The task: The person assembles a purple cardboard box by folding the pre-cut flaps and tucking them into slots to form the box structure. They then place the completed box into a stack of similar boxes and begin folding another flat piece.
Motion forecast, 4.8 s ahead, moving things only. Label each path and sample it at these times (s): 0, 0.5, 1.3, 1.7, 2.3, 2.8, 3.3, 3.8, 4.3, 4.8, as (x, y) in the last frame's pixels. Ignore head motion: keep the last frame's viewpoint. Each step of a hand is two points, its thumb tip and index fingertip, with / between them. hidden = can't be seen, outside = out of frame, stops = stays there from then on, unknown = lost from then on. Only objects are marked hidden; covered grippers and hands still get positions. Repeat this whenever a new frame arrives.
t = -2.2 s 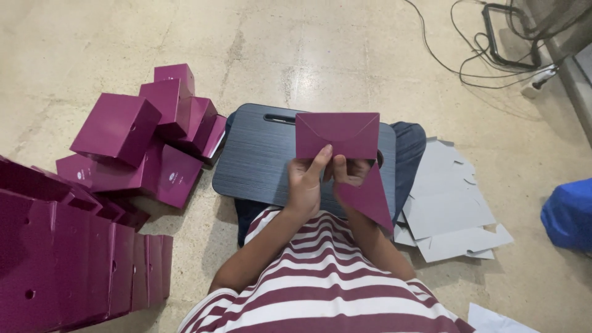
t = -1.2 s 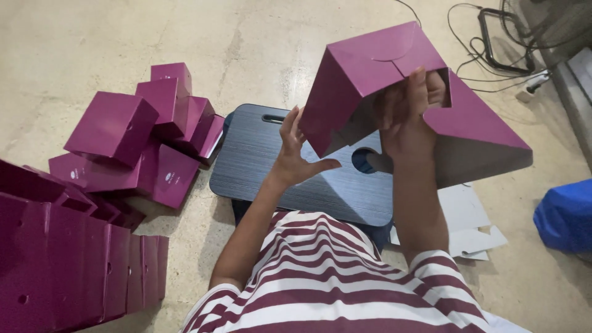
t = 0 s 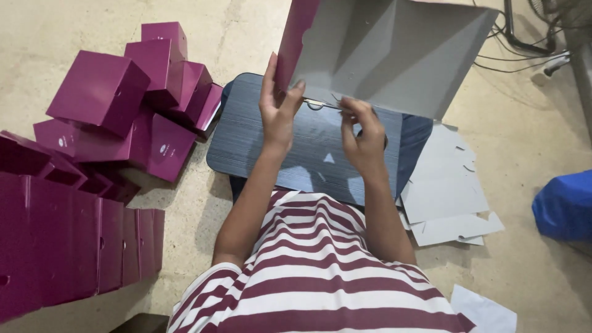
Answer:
purple cardboard box: (356, 54) (341, 52) (346, 60) (342, 59) (323, 78) (324, 137) (326, 131) (322, 136) (322, 131) (320, 129)
left hand: (303, 83)/(274, 55) (285, 77)/(273, 69) (315, 92)/(287, 85) (316, 94)/(288, 90) (317, 106)/(289, 105) (294, 111)/(279, 100) (304, 115)/(294, 107) (298, 107)/(281, 90) (292, 115)/(289, 93) (289, 118)/(285, 97)
right hand: (346, 115)/(342, 102) (370, 120)/(361, 123) (340, 109)/(343, 95) (328, 117)/(328, 101) (325, 123)/(326, 116) (374, 121)/(362, 145) (373, 121)/(364, 137) (375, 129)/(364, 127) (361, 115)/(364, 112) (365, 116)/(364, 115)

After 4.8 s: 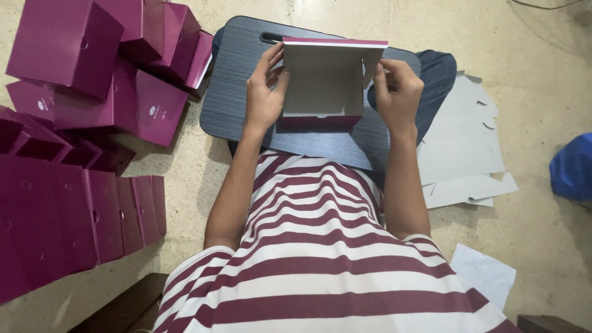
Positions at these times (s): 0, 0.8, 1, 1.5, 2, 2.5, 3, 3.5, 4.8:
purple cardboard box: (325, 83) (323, 84) (325, 86) (328, 81) (328, 80) (330, 83) (329, 83) (328, 84) (418, 106)
left hand: (288, 70)/(282, 43) (285, 66)/(282, 44) (284, 75)/(275, 46) (286, 93)/(290, 62) (291, 94)/(289, 67) (303, 98)/(294, 64) (301, 107)/(304, 85) (298, 104)/(301, 87) (318, 124)/(313, 98)
right hand: (379, 66)/(377, 64) (378, 69)/(376, 66) (376, 72)/(375, 69) (371, 87)/(370, 81) (367, 90)/(368, 85) (368, 97)/(370, 78) (364, 106)/(364, 97) (362, 110)/(360, 100) (433, 147)/(452, 133)

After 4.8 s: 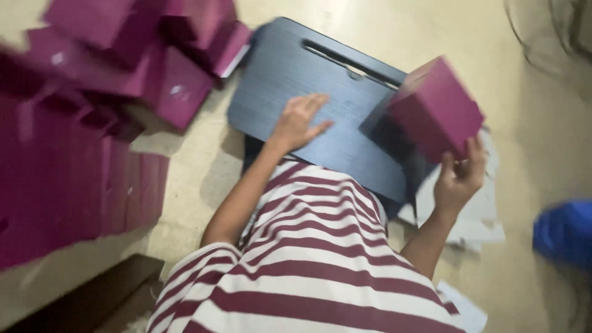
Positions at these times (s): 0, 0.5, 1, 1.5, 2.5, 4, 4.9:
purple cardboard box: (437, 109) (357, 93) (66, 22) (44, 33) (44, 14) stops
flat die-cut box blank, grey and purple: (474, 205) (474, 205) (474, 205) (474, 205) (474, 205) (565, 199) hidden
left hand: (332, 123)/(328, 97) (327, 114)/(327, 86) (30, 1)/outside (52, 44)/outside (227, 72)/(197, 54) (264, 82)/(238, 70) (250, 84)/(232, 63)
right hand: (449, 152)/(471, 139) (390, 144)/(404, 122) (368, 123)/(368, 109) (365, 122)/(365, 111) (476, 155)/(493, 159) (494, 193)/(519, 198) (497, 142)/(537, 146)

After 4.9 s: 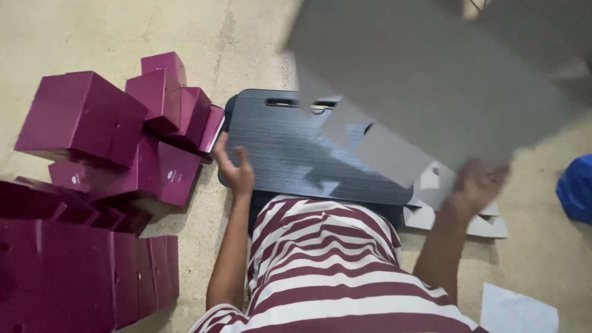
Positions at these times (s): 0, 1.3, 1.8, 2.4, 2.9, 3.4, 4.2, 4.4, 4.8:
flat die-cut box blank, grey and purple: (426, 88) (301, 137) (292, 138) (293, 136) (293, 137) (293, 139) (294, 140) (294, 141) (305, 137)
left hand: (240, 147)/(225, 133) (339, 161)/(334, 138) (338, 164)/(337, 149) (339, 162)/(342, 146) (339, 163)/(341, 147) (340, 162)/(342, 146) (358, 161)/(343, 150) (356, 161)/(342, 151) (346, 142)/(344, 122)
right hand: (468, 168)/(503, 166) (346, 163)/(346, 146) (343, 171)/(341, 163) (346, 163)/(350, 164) (347, 142)/(351, 146) (350, 120)/(351, 125) (355, 114)/(357, 115) (355, 114)/(357, 115) (363, 105)/(362, 110)

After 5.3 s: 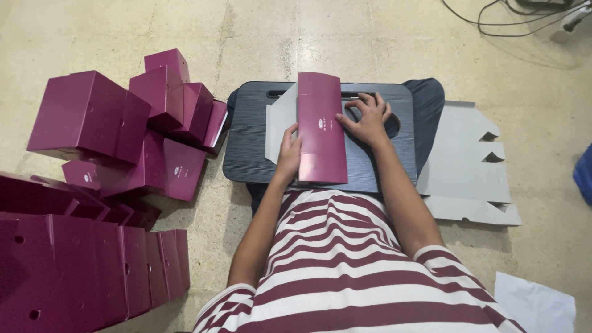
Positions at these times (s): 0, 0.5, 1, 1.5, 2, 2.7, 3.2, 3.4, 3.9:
left hand: (300, 138)/(299, 122) (316, 147)/(320, 132) (327, 144)/(322, 125) stops
right hand: (335, 116)/(345, 106) (333, 121)/(342, 109) (333, 158)/(337, 158) (331, 160)/(336, 160) (333, 142)/(337, 142) (334, 130)/(338, 133) (335, 117)/(340, 120) (337, 112)/(341, 115) (337, 104)/(339, 108)

